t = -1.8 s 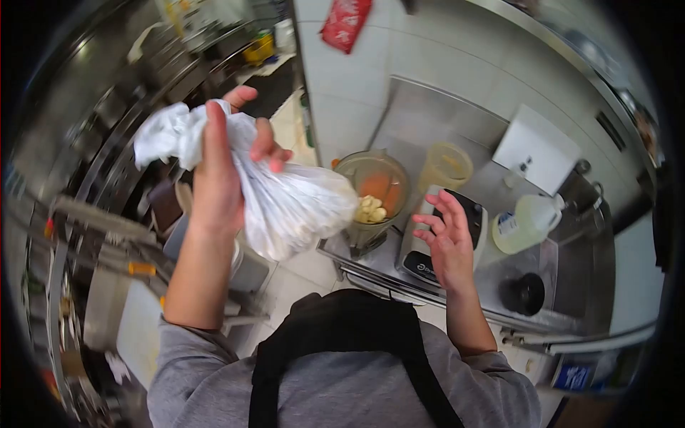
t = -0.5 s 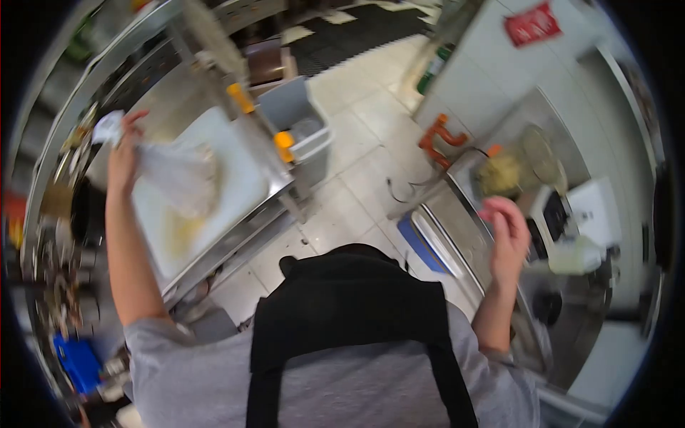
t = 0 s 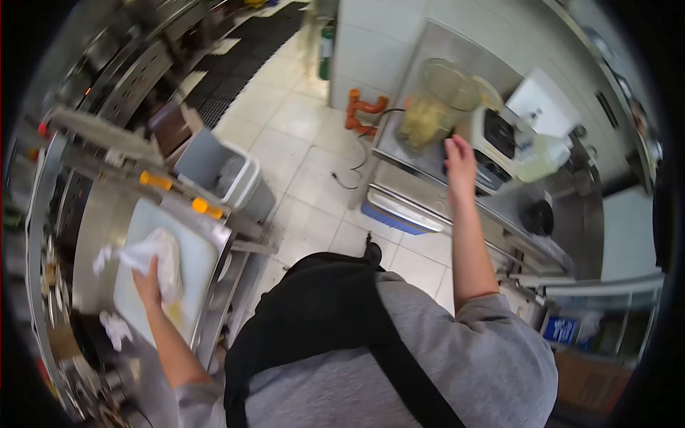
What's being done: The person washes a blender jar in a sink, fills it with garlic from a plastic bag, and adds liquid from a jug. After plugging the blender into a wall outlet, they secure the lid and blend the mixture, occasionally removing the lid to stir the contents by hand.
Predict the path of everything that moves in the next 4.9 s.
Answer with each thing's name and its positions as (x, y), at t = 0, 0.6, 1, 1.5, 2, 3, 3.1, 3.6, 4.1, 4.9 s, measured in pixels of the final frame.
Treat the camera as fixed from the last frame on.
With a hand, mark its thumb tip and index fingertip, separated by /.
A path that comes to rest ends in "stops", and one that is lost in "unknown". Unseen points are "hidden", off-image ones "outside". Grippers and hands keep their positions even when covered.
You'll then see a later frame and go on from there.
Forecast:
white plastic bag of garlic: (156, 260) (127, 268) (150, 274) (153, 269) (155, 274) stops
clear blender jar: (437, 105) (434, 105) (414, 141) (430, 137) (443, 114) (436, 115) stops
discolored yellow garlic clove: hidden hidden (440, 140) (440, 140) hidden hidden hidden hidden hidden (440, 95)
left hand: (154, 258)/(139, 254) (89, 274)/(95, 263) (141, 282)/(139, 273) (145, 276)/(142, 269) (163, 285)/(154, 274) stops
right hand: (450, 142)/(454, 138) (442, 113)/(433, 126) (422, 178)/(423, 176) (432, 171)/(432, 172) (452, 131)/(447, 145) (444, 123)/(437, 119) (445, 122)/(437, 120) (441, 129)/(435, 119) (442, 127)/(445, 117) (448, 105)/(442, 103)

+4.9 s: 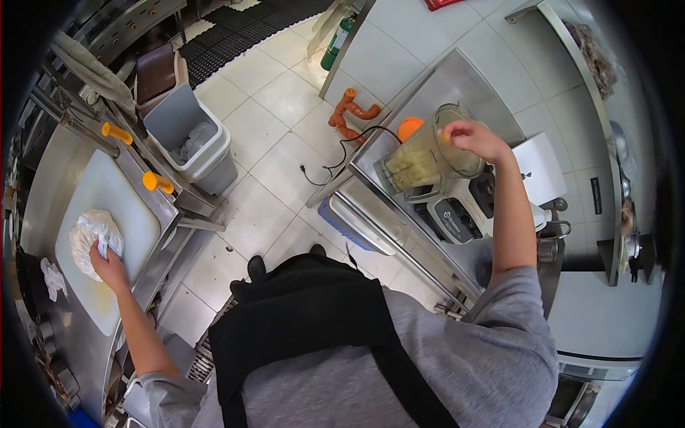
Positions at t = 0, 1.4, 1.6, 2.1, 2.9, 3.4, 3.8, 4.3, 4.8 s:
white plastic bag of garlic: (95, 241) (91, 244) (89, 255) (82, 269) (85, 265) (90, 259) (83, 287) (89, 266) (96, 256)
discolored yellow garlic clove: (444, 136) (161, 91) hidden hidden hidden hidden hidden hidden hidden
handful of peeled garlic cloves: hidden hidden hidden hidden hidden hidden (69, 270) (56, 236) (453, 82)
left hand: (105, 249)/(96, 240) (101, 256)/(94, 248) (108, 275)/(98, 268) (111, 296)/(109, 287) (103, 310)/(97, 299) (116, 306)/(105, 297) (93, 299)/(84, 293) (100, 278)/(95, 265) (91, 288)/(67, 275)
right hand: (448, 149)/(442, 144) (169, 94)/(181, 70) (213, 165)/(214, 141) (93, 266)/(86, 266) (96, 268)/(89, 261) (111, 271)/(108, 265) (75, 278)/(69, 270) (59, 254)/(58, 241) (440, 88)/(443, 74)

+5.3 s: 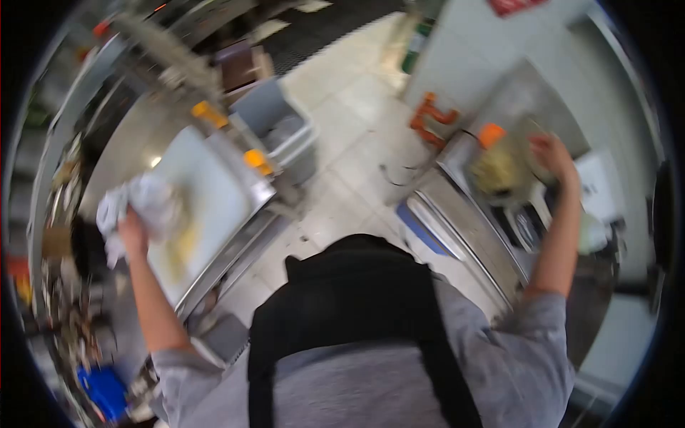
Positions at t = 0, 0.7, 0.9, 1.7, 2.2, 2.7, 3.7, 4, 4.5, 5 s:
white plastic bag of garlic: (144, 208) (152, 229) (154, 226) (154, 233) stops
clear blender jar: (512, 160) (512, 160) (512, 160) (512, 160) (508, 153) (547, 165) (518, 201) (517, 192) (549, 327) (550, 325)
left hand: (132, 208)/(134, 206) (143, 223)/(135, 214) (141, 215)/(121, 196) (498, 213)/(503, 198) (519, 160)/(508, 160) (587, 180)/(577, 154) (572, 254)/(534, 215) (567, 246)/(529, 214) (566, 390)/(557, 375) (562, 367)/(555, 357)
right hand: (534, 148)/(530, 139) (544, 147)/(544, 140) (557, 159)/(558, 156) (547, 258)/(550, 240) (470, 366)/(473, 364) (517, 386)/(520, 382) (568, 220)/(569, 211) (569, 222)/(570, 217) (570, 220)/(573, 216) (567, 222)/(565, 220)

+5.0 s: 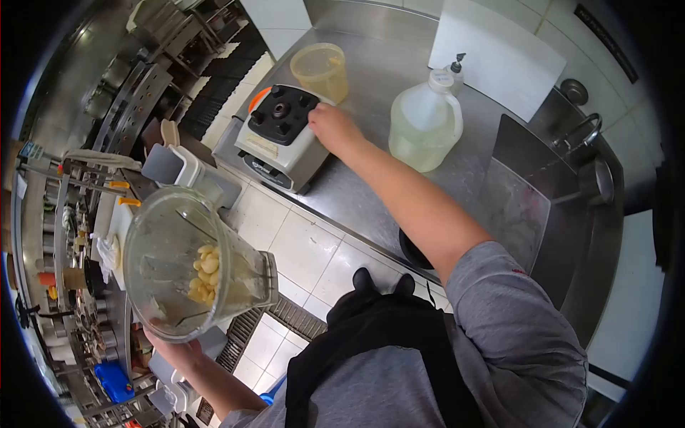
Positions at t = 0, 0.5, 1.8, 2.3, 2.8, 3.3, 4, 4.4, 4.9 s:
clear blender jar: (198, 270) (246, 230) (559, 190) (566, 182) (563, 165) (569, 171) (572, 167) stops
left hand: (152, 313)/(146, 292) (165, 262)/(166, 238) (536, 180)/(532, 188) (547, 163)/(544, 172) (540, 150)/(542, 162) (545, 165)/(545, 171) (554, 178)/(549, 178) (558, 174)/(555, 175) (558, 174)/(555, 171)
right hand: (313, 126)/(314, 125) (527, 225)/(530, 211) (563, 150)/(558, 158) (542, 190)/(536, 184) (565, 170)/(561, 165) (563, 191)/(565, 188) (565, 182)/(570, 178) (560, 166)/(557, 168) (542, 174)/(535, 169)

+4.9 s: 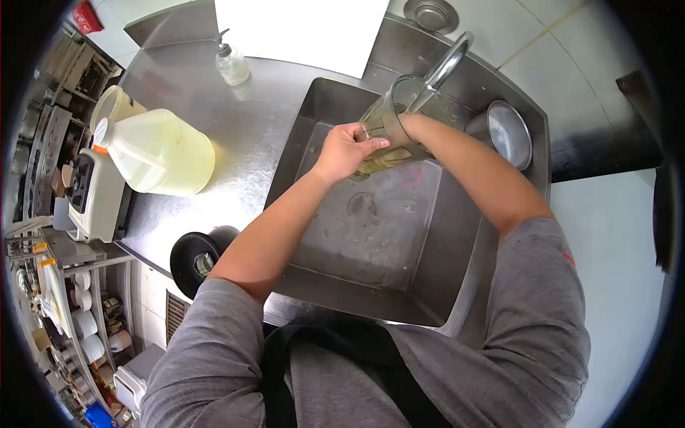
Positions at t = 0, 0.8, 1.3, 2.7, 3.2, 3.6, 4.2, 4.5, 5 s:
clear blender jar: (398, 128) (403, 131) (404, 135) (404, 134) (386, 130) (401, 140) (410, 227) (415, 256) (409, 261)
left hand: (384, 146)/(380, 143) (384, 148)/(379, 146) (388, 158)/(383, 154) (383, 155)/(381, 153) (368, 158)/(366, 156) (383, 179)/(371, 188) (412, 287)/(415, 262) (322, 205)/(330, 208) (382, 193)/(395, 194)
right hand: (372, 148)/(364, 142) (369, 150)/(368, 150) (376, 153)/(375, 153) (384, 154)/(390, 149) (420, 114)/(413, 110) (403, 185)/(383, 191) (421, 260)/(412, 256) (427, 299)/(424, 290) (437, 298)/(447, 299)

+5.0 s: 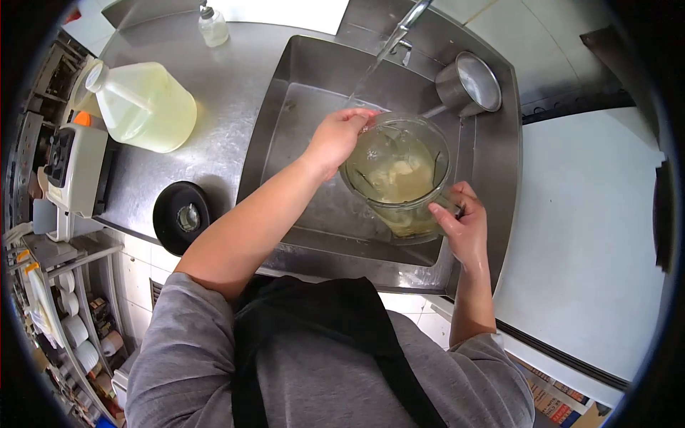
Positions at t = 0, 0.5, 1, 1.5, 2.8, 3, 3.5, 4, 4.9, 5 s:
clear blender jar: (398, 174) (391, 179) (385, 179) (380, 183) (364, 202) (366, 204) (369, 207) (375, 192) (387, 87) (389, 83)
left hand: (366, 114)/(377, 118) (355, 128)/(367, 129) (344, 133)/(356, 130) (343, 149)/(345, 136) (340, 160)/(330, 149) (346, 166)/(336, 153) (350, 171)/(340, 160) (353, 160)/(346, 151) (408, 40)/(406, 44) (407, 34)/(415, 37)
right hand: (431, 207)/(441, 209) (422, 205)/(435, 201) (417, 205)/(431, 198) (400, 207)/(430, 197) (360, 213)/(395, 197) (358, 217)/(389, 194) (357, 216)/(381, 189) (368, 201)/(391, 176) (397, 105)/(400, 114) (397, 98)/(400, 108)

